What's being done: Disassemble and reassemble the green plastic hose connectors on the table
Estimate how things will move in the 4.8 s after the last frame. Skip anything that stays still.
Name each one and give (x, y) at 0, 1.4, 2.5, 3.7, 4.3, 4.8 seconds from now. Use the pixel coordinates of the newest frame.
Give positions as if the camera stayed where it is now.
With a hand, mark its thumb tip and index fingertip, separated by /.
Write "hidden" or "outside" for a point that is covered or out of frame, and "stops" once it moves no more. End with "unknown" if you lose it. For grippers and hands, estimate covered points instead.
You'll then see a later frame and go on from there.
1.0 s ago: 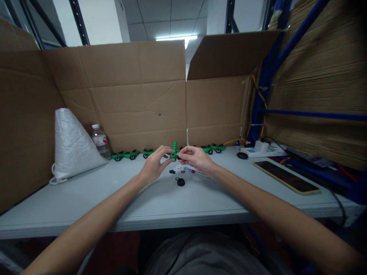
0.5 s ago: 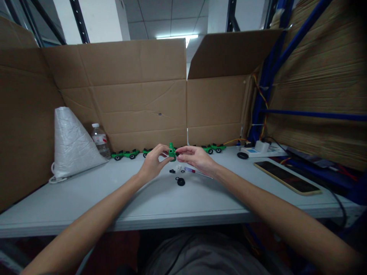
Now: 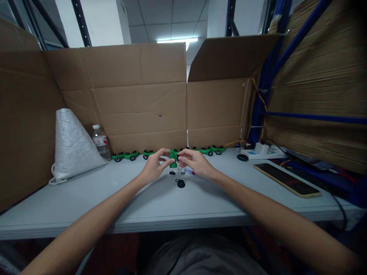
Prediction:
left hand: (174, 160)/(172, 155) (174, 159)/(168, 159) (174, 159)/(171, 159) (176, 160)/(173, 159) (178, 160)/(172, 157) (178, 167)/(179, 162)
right hand: (178, 159)/(178, 158) (175, 160)/(181, 164) (177, 156)/(180, 165) (180, 154)/(184, 164) (180, 152)/(184, 162) (178, 153)/(182, 159)

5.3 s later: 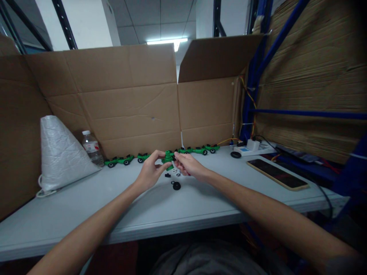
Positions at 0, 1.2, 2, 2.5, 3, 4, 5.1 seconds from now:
green plastic hose connector: (169, 157) (173, 163) (175, 164) (175, 165) (172, 157) (166, 169) (167, 157)

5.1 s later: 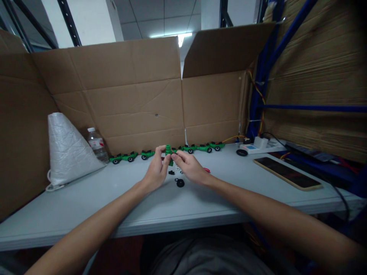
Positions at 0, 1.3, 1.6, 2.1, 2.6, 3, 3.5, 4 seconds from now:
green plastic hose connector: (170, 154) (170, 162) (170, 165) (168, 160) (158, 161) stops
left hand: (171, 157)/(170, 150) (172, 158)/(169, 157) (174, 160)/(171, 161) (168, 152)/(168, 156) (154, 150)/(158, 154) (162, 149)/(162, 154) stops
right hand: (172, 156)/(177, 163) (172, 160)/(181, 165) (172, 168)/(181, 170) (177, 157)/(180, 161) (184, 154)/(186, 159) (177, 167)/(173, 169) (179, 169)/(174, 170) (183, 172)/(183, 171)

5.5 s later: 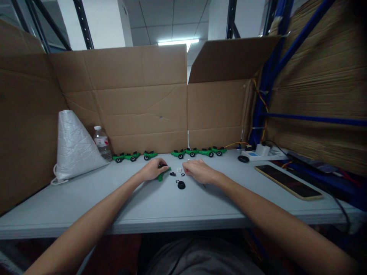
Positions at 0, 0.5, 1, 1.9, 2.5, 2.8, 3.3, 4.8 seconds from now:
green plastic hose connector: (162, 173) (166, 174) (171, 178) stops
left hand: (169, 168)/(167, 167) (174, 172)/(171, 168) (178, 175)/(177, 173) stops
right hand: (188, 171)/(187, 175) (183, 164)/(183, 165) (179, 168)/(179, 168) (178, 171)/(178, 172) stops

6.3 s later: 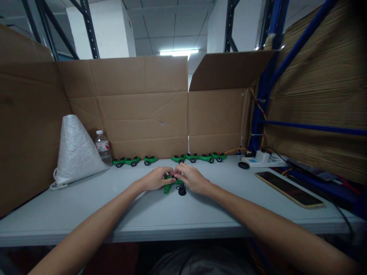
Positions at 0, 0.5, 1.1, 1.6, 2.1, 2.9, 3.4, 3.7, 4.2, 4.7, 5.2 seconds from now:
small purple and red screwdriver: hidden hidden hidden hidden hidden (193, 174) (190, 171) (189, 167) (187, 158) (183, 160) (180, 161)
left hand: (177, 181)/(175, 179) (177, 181)/(174, 179) (176, 181)/(173, 180) (177, 181)/(174, 179) (177, 181)/(173, 179) (175, 179)/(171, 177) (173, 177)/(166, 176) (174, 178)/(169, 175) (182, 185)/(180, 181) stops
right hand: (176, 175)/(176, 177) (176, 174)/(175, 176) (176, 174)/(176, 176) (176, 175)/(176, 176) (176, 174)/(176, 176) (190, 164)/(190, 165) (190, 175)/(193, 174) (189, 167)/(192, 169) (186, 154)/(184, 153) (182, 158)/(180, 156) (179, 159)/(179, 160)

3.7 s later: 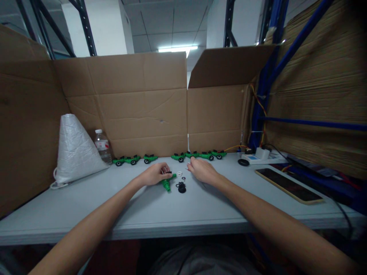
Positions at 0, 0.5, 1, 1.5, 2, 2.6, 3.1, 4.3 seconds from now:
green plastic hose connector: (167, 182) (173, 186) stops
small purple and red screwdriver: (188, 164) (186, 156) (182, 158) (179, 159) stops
left hand: (173, 176)/(168, 173) (182, 182)/(180, 178) (180, 177)/(179, 177) stops
right hand: (188, 164)/(191, 166) (185, 152)/(183, 151) (181, 156)/(179, 154) (178, 157)/(178, 157) (178, 156)/(175, 154) (176, 158)/(177, 157) (175, 160)/(176, 159) (177, 156)/(176, 157)

